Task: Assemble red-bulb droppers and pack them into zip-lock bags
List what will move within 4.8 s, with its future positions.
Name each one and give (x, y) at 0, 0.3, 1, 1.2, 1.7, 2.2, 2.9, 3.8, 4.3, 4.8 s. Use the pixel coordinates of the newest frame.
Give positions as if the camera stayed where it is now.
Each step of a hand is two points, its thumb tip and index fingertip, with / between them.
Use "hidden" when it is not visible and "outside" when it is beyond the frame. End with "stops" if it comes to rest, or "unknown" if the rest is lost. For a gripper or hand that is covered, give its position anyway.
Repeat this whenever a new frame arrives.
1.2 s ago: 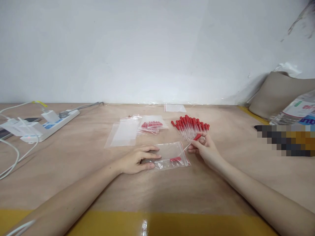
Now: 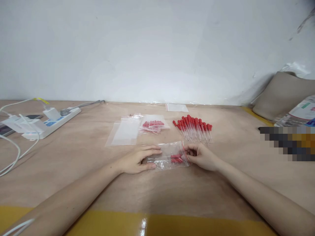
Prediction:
red-bulb dropper: hidden hidden (182, 126) (184, 124) (201, 142) (178, 153) (168, 155) stops
red-bulb dropper: (178, 128) (178, 128) (178, 128) (178, 128) (178, 128) (178, 128) (177, 128) (201, 133) (195, 141) (172, 151)
left hand: (155, 167)/(164, 152) (155, 167)/(163, 154) (155, 168)/(163, 157) (155, 167)/(164, 157) (155, 167)/(164, 156) (156, 166)/(163, 147) (155, 167)/(157, 156) (155, 165)/(162, 152) (155, 167)/(163, 149) (156, 167)/(162, 146)
right hand: (181, 158)/(180, 157) (184, 156)/(183, 156) (177, 121)/(179, 122) (180, 118)/(180, 117) (206, 129)/(208, 129) (186, 153)/(186, 150) (178, 129)/(178, 130) (204, 126)/(208, 124) (196, 137)/(199, 136) (182, 148)/(182, 143)

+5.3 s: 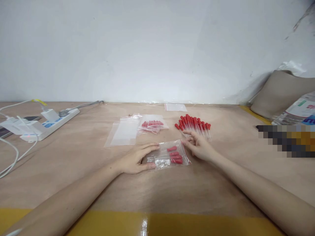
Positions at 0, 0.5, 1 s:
left hand: (155, 167)/(161, 148) (155, 167)/(159, 155) (155, 168)/(159, 155)

